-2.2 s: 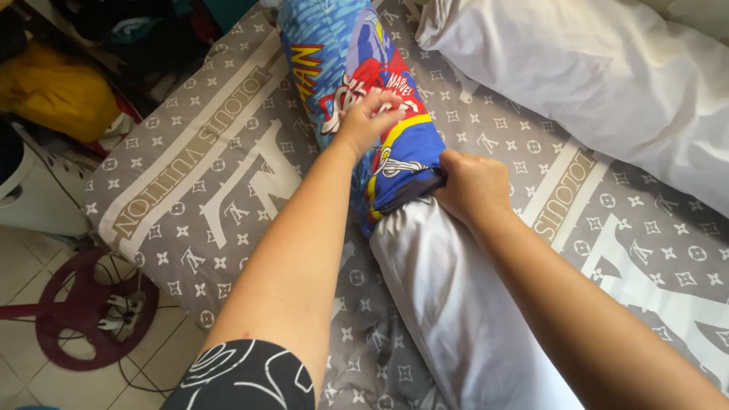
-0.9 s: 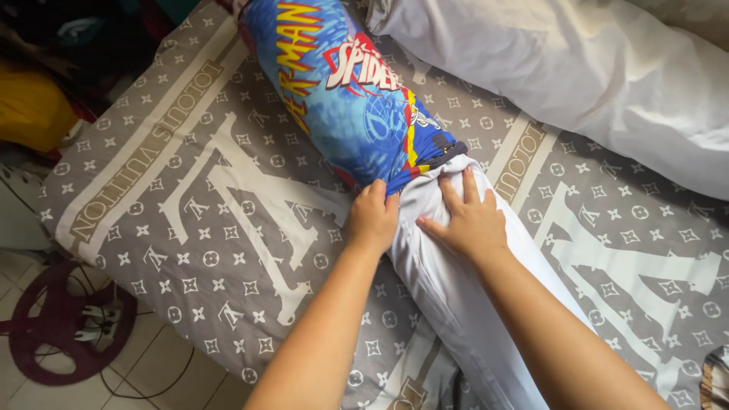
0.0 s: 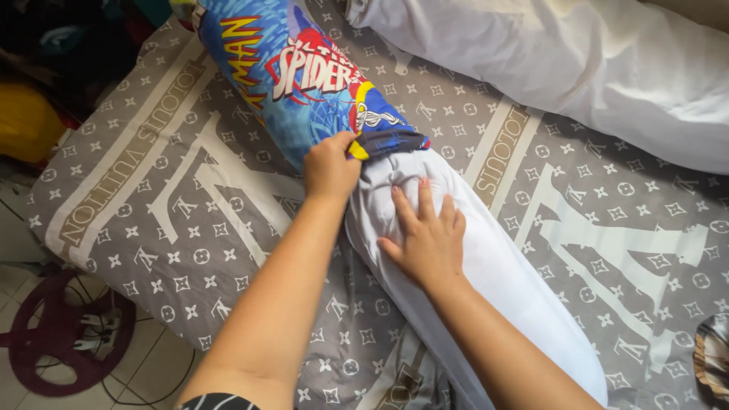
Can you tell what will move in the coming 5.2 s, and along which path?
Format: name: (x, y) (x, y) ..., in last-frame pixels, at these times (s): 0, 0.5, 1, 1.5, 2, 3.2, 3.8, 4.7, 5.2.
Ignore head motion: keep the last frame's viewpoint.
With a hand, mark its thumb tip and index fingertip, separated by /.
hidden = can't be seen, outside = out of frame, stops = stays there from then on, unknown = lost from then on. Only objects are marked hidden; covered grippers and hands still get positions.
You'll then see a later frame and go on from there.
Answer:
Spider-Man bolster cover: (308, 74) (300, 86) (316, 123) (327, 128) (331, 154) (243, 161) (238, 161) (270, 189) (262, 207)
white bolster pillow: (467, 273) (474, 268) (502, 290) (529, 322) (545, 354) (463, 316) (458, 321) (513, 355) (505, 375)
left hand: (357, 151)/(355, 134) (379, 205)/(377, 201) (364, 103)/(371, 94) (393, 157)/(378, 136) (373, 177)/(321, 157) (320, 163)/(313, 140) unknown
right hand: (382, 244)/(395, 189) (399, 150)/(376, 152) (389, 190)/(371, 188) (459, 206)/(408, 206) (445, 268)/(424, 252) (359, 216)/(353, 220) (364, 211)/(347, 220) (456, 298)/(423, 304) (447, 205)/(386, 230)

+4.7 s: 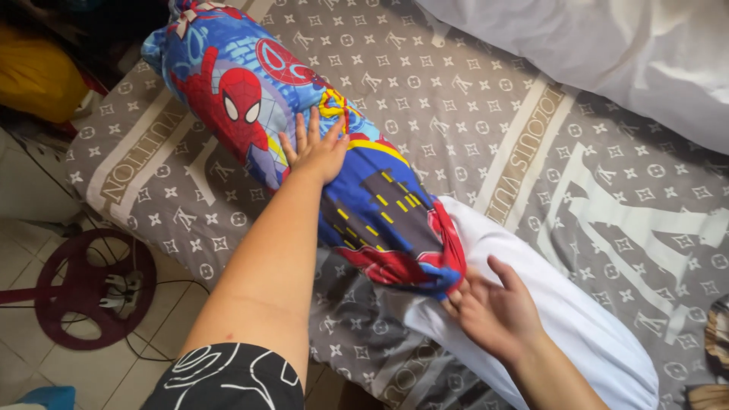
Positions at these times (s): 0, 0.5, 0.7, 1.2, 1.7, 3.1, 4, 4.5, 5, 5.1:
Spider-Man bolster cover: (308, 154) (302, 171) (295, 165) (337, 188) (337, 223) (385, 203) (310, 197) (359, 226) (364, 227) (354, 223)
white bolster pillow: (541, 313) (532, 332) (534, 323) (529, 364) (574, 378) (594, 408) (450, 382) outside outside outside
left hand: (346, 139)/(342, 119) (322, 183)/(313, 156) (321, 183)/(314, 156) (330, 178)/(329, 152) (284, 177)/(266, 202) (412, 201)/(384, 177) (379, 209)/(336, 165) (398, 211)/(354, 167) (314, 226)/(269, 237) (284, 253)/(321, 230)
right hand: (491, 258)/(458, 264) (485, 169)/(424, 193) (486, 163)/(436, 184) (518, 264)/(491, 268) (477, 334)/(446, 321) (522, 344)/(491, 345) (404, 233)/(392, 266) (516, 313)/(472, 322) (507, 318)/(482, 325) (490, 325)/(469, 323)

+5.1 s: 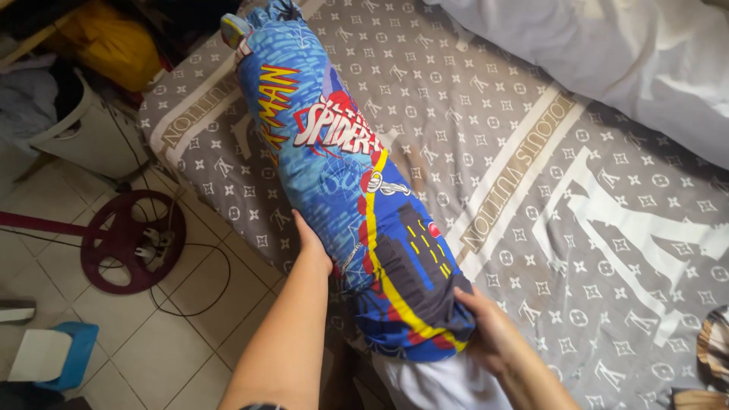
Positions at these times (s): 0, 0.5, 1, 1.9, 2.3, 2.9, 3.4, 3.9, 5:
Spider-Man bolster cover: (353, 188) (319, 101) (319, 105) (345, 139) (324, 142) (319, 138) (333, 146) (333, 163) (351, 176)
white bolster pillow: (444, 385) (491, 254) (495, 237) (508, 283) (475, 315) (478, 306) (478, 331) (477, 353) (504, 359)
left hand: (291, 206)/(326, 197) (305, 66)/(287, 69) (363, 126)/(358, 117) (359, 140)/(352, 127) (345, 170)/(337, 152) (419, 178)/(390, 160) (411, 182)/(387, 159) (412, 199)/(407, 202) (347, 211)/(347, 209)
right hand: (458, 289)/(441, 289) (383, 256)/(387, 239) (406, 167)/(388, 169) (492, 264)/(469, 267) (478, 200)/(437, 222) (455, 205)/(440, 197) (480, 274)/(470, 273) (423, 176)/(419, 160) (420, 223)/(413, 220)

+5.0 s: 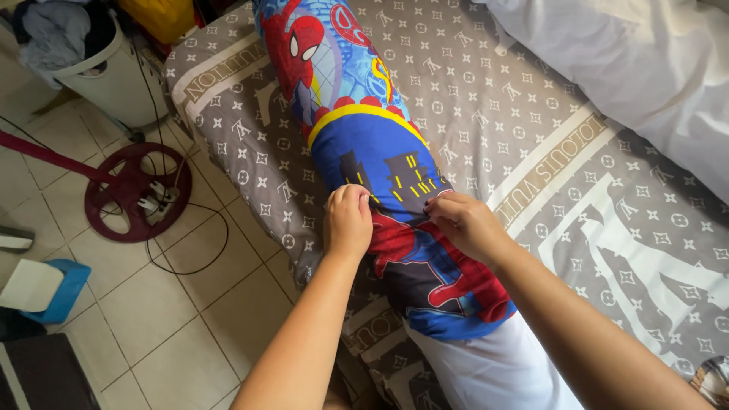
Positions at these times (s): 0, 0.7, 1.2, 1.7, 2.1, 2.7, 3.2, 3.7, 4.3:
Spider-Man bolster cover: (376, 159) (367, 187) (327, 62) (324, 63) (324, 70) (295, 96) (295, 53) (367, 62) (464, 109)
white bolster pillow: (501, 370) (530, 373) (323, 275) (305, 262) (320, 288) (333, 327) (426, 278) (462, 237) (538, 297)
left hand: (366, 194)/(365, 193) (393, 214)/(391, 213) (317, 163)/(315, 155) (288, 203)/(301, 173) (293, 206)/(297, 204) (311, 224)/(298, 194) (328, 84)/(323, 67) (340, 164)/(338, 144) (455, 244)/(481, 198)
right hand: (438, 220)/(432, 215) (404, 233)/(415, 254) (322, 102)/(340, 114) (323, 212)/(319, 170) (316, 215)/(322, 205) (334, 223)/(343, 217) (366, 84)/(375, 71) (452, 92)/(437, 85) (548, 183)/(545, 153)

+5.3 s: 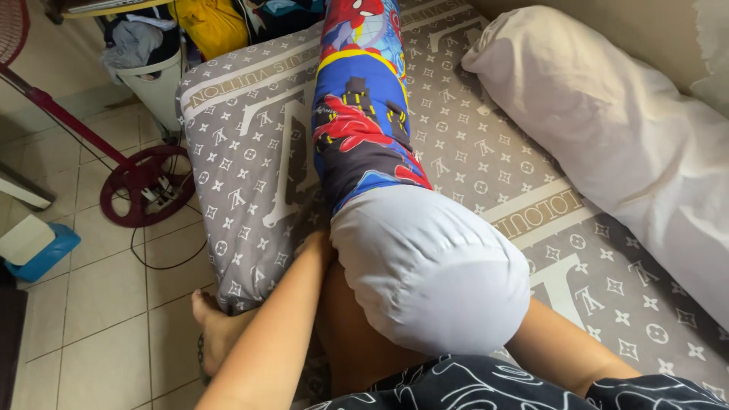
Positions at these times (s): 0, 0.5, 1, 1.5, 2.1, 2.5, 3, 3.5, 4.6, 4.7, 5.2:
Spider-Man bolster cover: (362, 102) (382, 91) (373, 39) (372, 42) (394, 125) (330, 118) (290, 132) (231, 92) outside outside (223, 151)
white bolster pillow: (427, 268) (431, 280) (417, 225) (429, 230) (460, 329) (406, 320) (338, 374) (215, 320) outside outside outside
left hand: (329, 230)/(320, 218) (302, 218)/(309, 189) (283, 137)/(266, 114) (328, 134)/(318, 135) (367, 296)/(358, 305) (302, 234)/(306, 216) (277, 283)/(267, 267) (185, 234)/(166, 206) outside outside (115, 191)/(138, 199)
right hand: (439, 216)/(447, 199) (503, 205)/(514, 186) (516, 125)/(528, 116) (486, 109)/(511, 85) (513, 289)/(520, 279) (428, 217)/(429, 204) (379, 244)/(398, 240) (263, 220)/(255, 222) outside outside/(6, 96) (264, 351)/(284, 333)

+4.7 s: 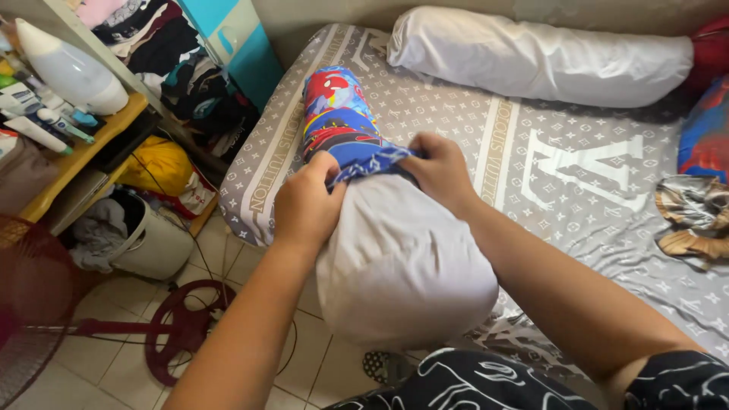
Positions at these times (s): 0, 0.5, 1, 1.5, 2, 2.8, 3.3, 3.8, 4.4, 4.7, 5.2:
Spider-Man bolster cover: (342, 125) (408, 160) (412, 139) (404, 145) (411, 160) (448, 167) (429, 169) (461, 176) (437, 192) (496, 114) (497, 102)
white bolster pillow: (401, 262) (554, 254) (573, 209) (552, 242) (580, 237) (584, 250) (579, 247) (591, 276) (593, 287) (659, 156) (622, 203)
left hand: (346, 180)/(335, 171) (433, 183)/(433, 185) (511, 174)/(511, 159) (483, 177)/(473, 166) (439, 169)/(429, 157) (445, 176)/(424, 165) (498, 205)/(489, 191) (492, 209)/(484, 189) (385, 167)/(374, 195) (412, 98)/(412, 110) (557, 147)/(551, 128)
right hand: (400, 157)/(409, 159) (517, 200)/(515, 190) (526, 242)/(530, 241) (512, 199)/(501, 214) (521, 203)/(507, 216) (593, 231)/(578, 232) (563, 190)/(534, 219) (613, 211)/(598, 219) (585, 229)/(582, 235) (668, 167)/(661, 166) (578, 215)/(597, 199)

